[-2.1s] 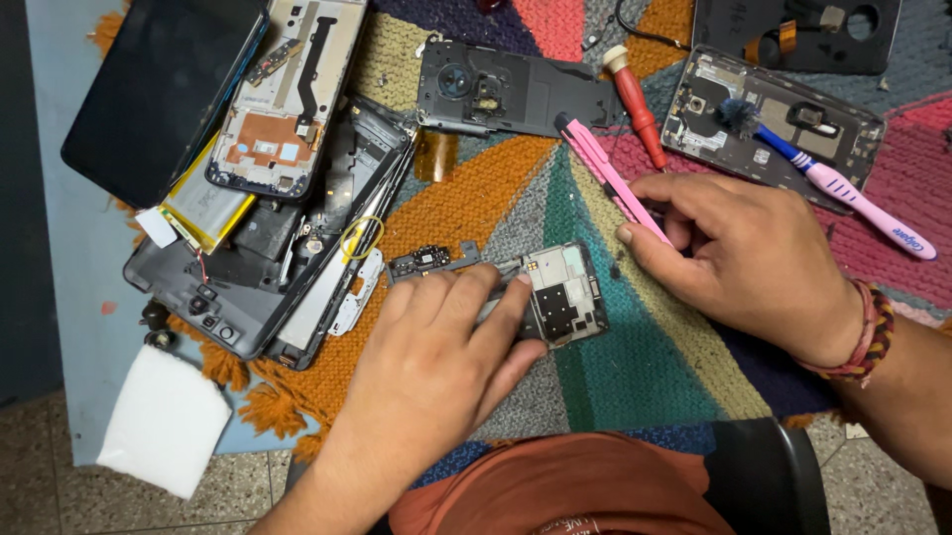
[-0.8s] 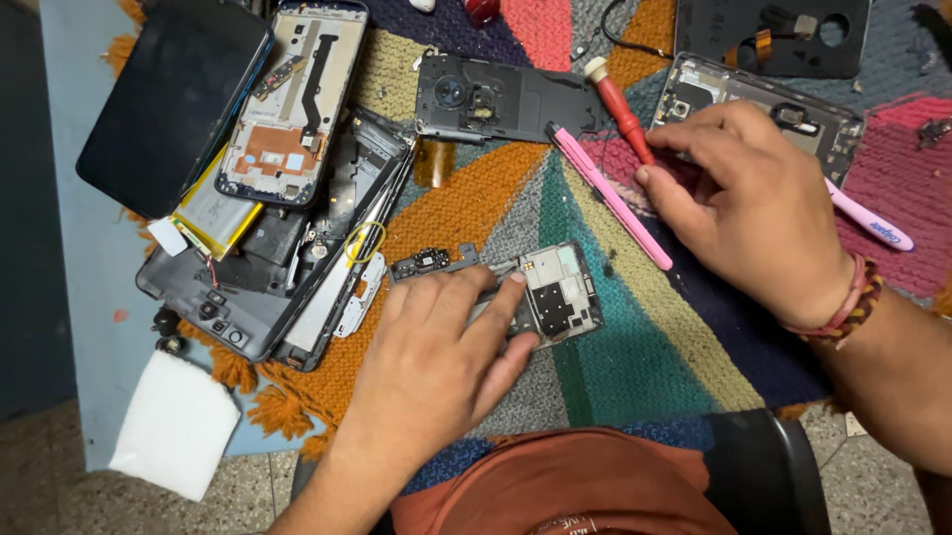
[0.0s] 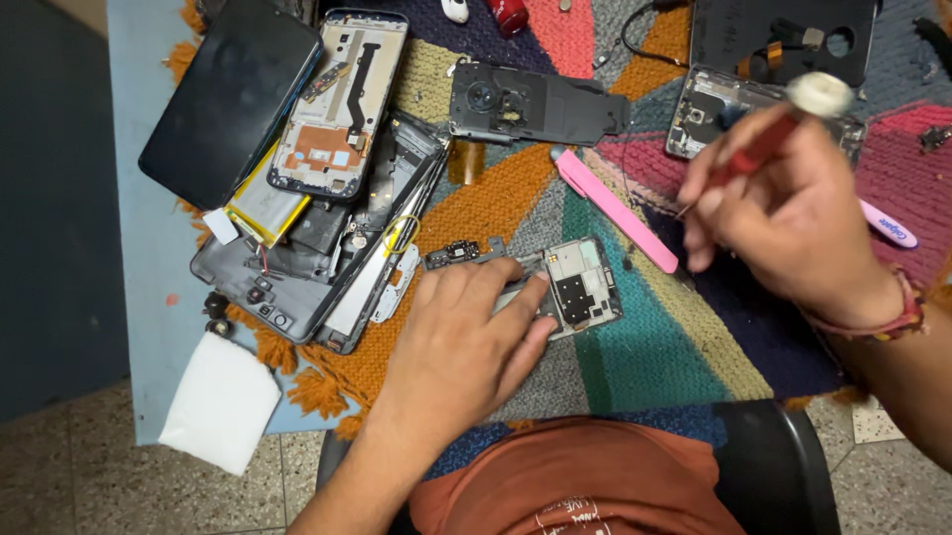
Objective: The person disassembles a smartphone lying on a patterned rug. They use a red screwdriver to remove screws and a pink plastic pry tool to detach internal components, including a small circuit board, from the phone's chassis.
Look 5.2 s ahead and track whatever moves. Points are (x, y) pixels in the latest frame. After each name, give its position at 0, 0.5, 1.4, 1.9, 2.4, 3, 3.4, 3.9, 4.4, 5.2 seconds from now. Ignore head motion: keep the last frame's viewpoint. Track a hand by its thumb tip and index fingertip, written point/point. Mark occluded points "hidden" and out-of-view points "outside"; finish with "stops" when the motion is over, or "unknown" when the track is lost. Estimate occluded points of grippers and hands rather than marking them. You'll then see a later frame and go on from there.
red screwdriver: (759, 149) (660, 288) (665, 295) (655, 311) (630, 313) (627, 314) stops
right hand: (704, 197)/(718, 181) (596, 289)/(610, 282) (592, 289)/(611, 285) (596, 300)/(599, 290) (586, 296)/(564, 264) (585, 301)/(556, 264) (584, 300)/(555, 262) (586, 301)/(560, 264) (587, 299)/(563, 266) (588, 296)/(563, 258)

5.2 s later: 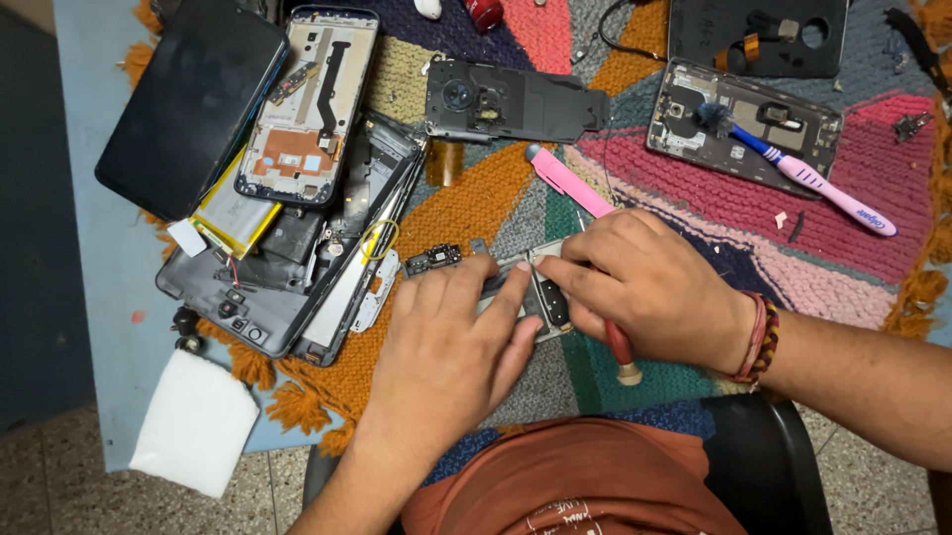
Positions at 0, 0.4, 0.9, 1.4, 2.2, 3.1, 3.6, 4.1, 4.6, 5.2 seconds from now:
red screwdriver: (611, 321) (607, 324) (610, 322) (609, 322) (614, 320) (611, 324) (611, 324) (611, 325) (655, 314) (638, 317)
right hand: (574, 300)/(548, 264) (574, 301)/(544, 260) (575, 304)/(546, 263) (574, 303)/(543, 264) (577, 299)/(548, 265) (578, 303)/(545, 262) (580, 304)/(546, 264) (581, 303)/(548, 266) (589, 297)/(603, 289) (578, 306)/(595, 297)

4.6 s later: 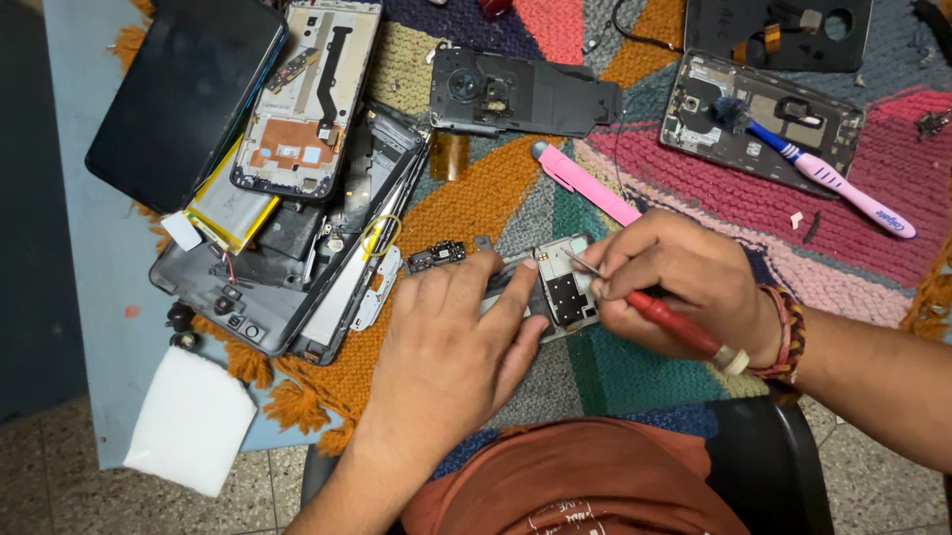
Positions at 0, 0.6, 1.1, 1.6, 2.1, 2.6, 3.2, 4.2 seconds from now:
red screwdriver: (663, 317) (645, 319) (643, 320) (637, 327) (637, 325) (636, 325) (644, 318) (644, 317)
right hand: (595, 298)/(610, 290) (583, 307)/(601, 299) (585, 312)/(594, 301) (585, 322)/(595, 306) (579, 316)/(595, 303) (577, 315)/(594, 302) (580, 300)/(596, 297) (579, 295)/(600, 293)

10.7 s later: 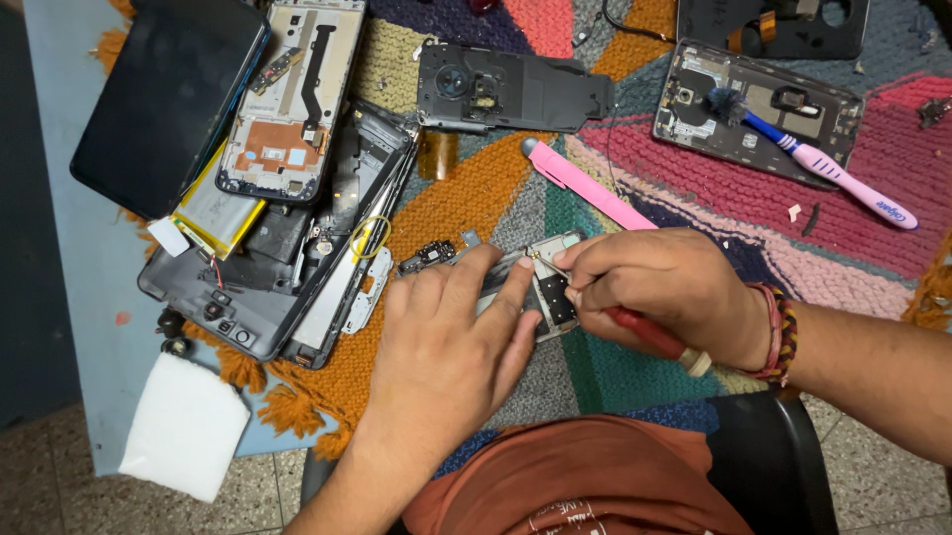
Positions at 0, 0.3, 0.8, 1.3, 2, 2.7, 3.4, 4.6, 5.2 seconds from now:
red screwdriver: (632, 322) (632, 323) (624, 330) (614, 323) (611, 321) (610, 321) (617, 320) stops
right hand: (576, 315)/(592, 304) (574, 316)/(590, 303) (582, 311)/(562, 289) (572, 294)/(547, 263) (573, 296)/(546, 257) (574, 297)/(543, 255) (577, 302)/(541, 263) stops

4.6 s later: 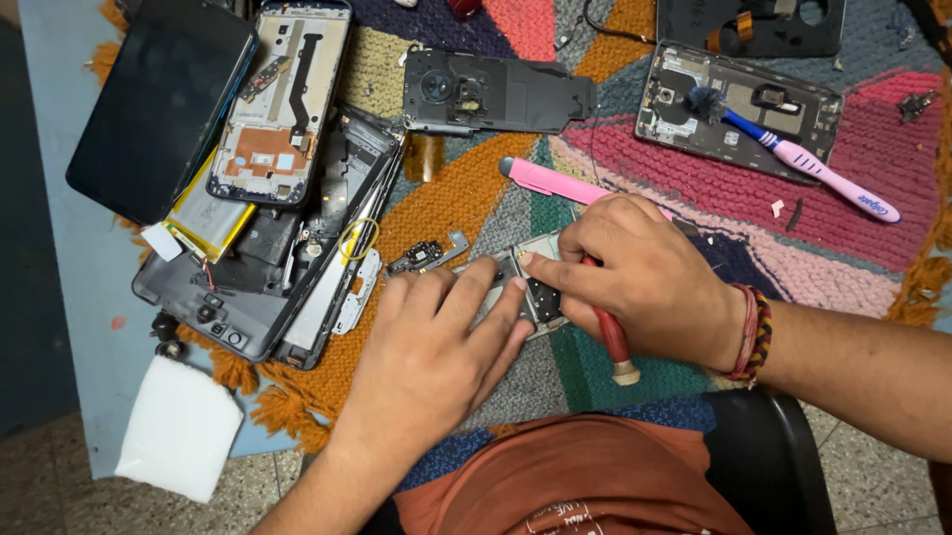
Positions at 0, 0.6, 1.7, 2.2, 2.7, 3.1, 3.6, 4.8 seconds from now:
left hand: (523, 332)/(516, 283) (530, 329)/(518, 283) (531, 360)/(523, 312) (527, 363)/(525, 323) (530, 354)/(521, 309) (530, 357)/(528, 318) (529, 351)/(525, 315) (503, 282)/(496, 243)

